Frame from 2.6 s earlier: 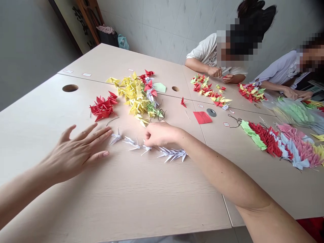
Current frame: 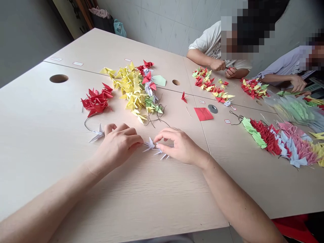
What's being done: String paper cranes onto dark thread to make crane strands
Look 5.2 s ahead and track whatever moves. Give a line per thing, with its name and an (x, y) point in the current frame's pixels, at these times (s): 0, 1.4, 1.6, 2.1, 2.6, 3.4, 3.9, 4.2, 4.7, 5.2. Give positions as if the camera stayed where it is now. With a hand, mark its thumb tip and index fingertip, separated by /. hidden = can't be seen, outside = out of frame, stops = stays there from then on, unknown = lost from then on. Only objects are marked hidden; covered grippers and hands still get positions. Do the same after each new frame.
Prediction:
pale lavender paper crane strand on dark thread: (153, 146) (156, 151) (154, 153) (153, 154) (131, 141) (133, 141) (155, 151) (146, 149) (157, 151) (157, 152)
left hand: (141, 141)/(141, 145) (109, 115)/(113, 114) (108, 126)/(112, 126) (106, 135)/(112, 132) (109, 132)/(111, 137) (110, 130)/(111, 135) (107, 129)/(110, 136) (123, 142)/(127, 142) (125, 138)/(127, 141) (128, 133)/(129, 138)
right hand: (159, 145)/(155, 144) (147, 133)/(148, 136) (127, 135)/(130, 138) (123, 138)/(122, 135) (131, 136)/(125, 136) (129, 134)/(130, 138) (142, 138)/(145, 144) (140, 147)/(145, 147) (145, 138)/(148, 141) (147, 140)/(149, 143)

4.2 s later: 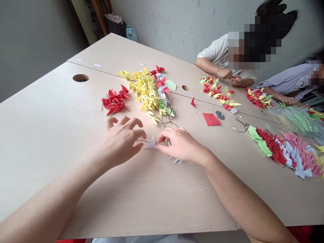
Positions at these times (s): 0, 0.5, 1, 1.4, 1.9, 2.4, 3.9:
pale lavender paper crane strand on dark thread: (161, 148) (171, 151) (172, 151) (167, 145) (166, 152) (169, 154) (167, 155)
left hand: (141, 140)/(143, 140) (142, 136)/(142, 139) (145, 132)/(144, 137) (145, 133)/(142, 138) (142, 135)/(141, 139) (143, 134)/(140, 139) (131, 132)/(130, 135)
right hand: (157, 146)/(161, 146) (161, 138)/(163, 141) (162, 140)/(164, 142) (165, 138)/(166, 140) (168, 145)/(168, 147) (171, 145)/(163, 150) (148, 136)/(146, 137)

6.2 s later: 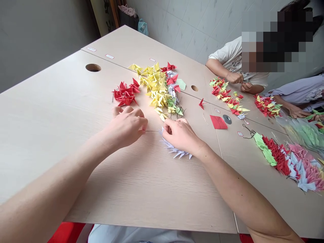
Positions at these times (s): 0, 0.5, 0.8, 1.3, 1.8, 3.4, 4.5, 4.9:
pale lavender paper crane strand on dark thread: (172, 148) (171, 154) (171, 155) (172, 160) (172, 161) (167, 161) (166, 153) (168, 153)
left hand: (143, 128)/(141, 133) (143, 130)/(141, 133) (144, 130)/(141, 134) (144, 130)/(141, 134) (141, 130)/(139, 133) (117, 103)/(128, 106) unknown
right hand: (166, 130)/(167, 133) (163, 144)/(167, 145) (161, 142)/(166, 146) (159, 139)/(162, 144) (165, 145)/(169, 148) (132, 125)/(133, 120) (150, 132)/(149, 135) (155, 128)/(154, 130)

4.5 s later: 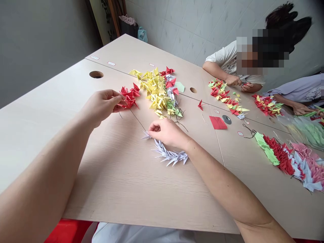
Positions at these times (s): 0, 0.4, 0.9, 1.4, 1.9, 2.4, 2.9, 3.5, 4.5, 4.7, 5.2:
right hand: (151, 134)/(150, 136) (155, 130)/(154, 131) (159, 130)/(158, 132) (158, 132)/(158, 134) (161, 129)/(161, 132) (154, 137)/(156, 139) (160, 155)/(157, 150) (165, 155)/(161, 152) (166, 155)/(164, 153) (165, 155)/(164, 152) (165, 148)/(165, 147)

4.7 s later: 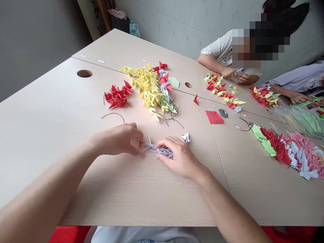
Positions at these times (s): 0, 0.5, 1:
left hand: (140, 153)/(140, 148) (145, 146)/(149, 135) (145, 143)/(145, 145)
right hand: (159, 154)/(158, 151) (159, 147)/(158, 146) (161, 150)/(160, 151)

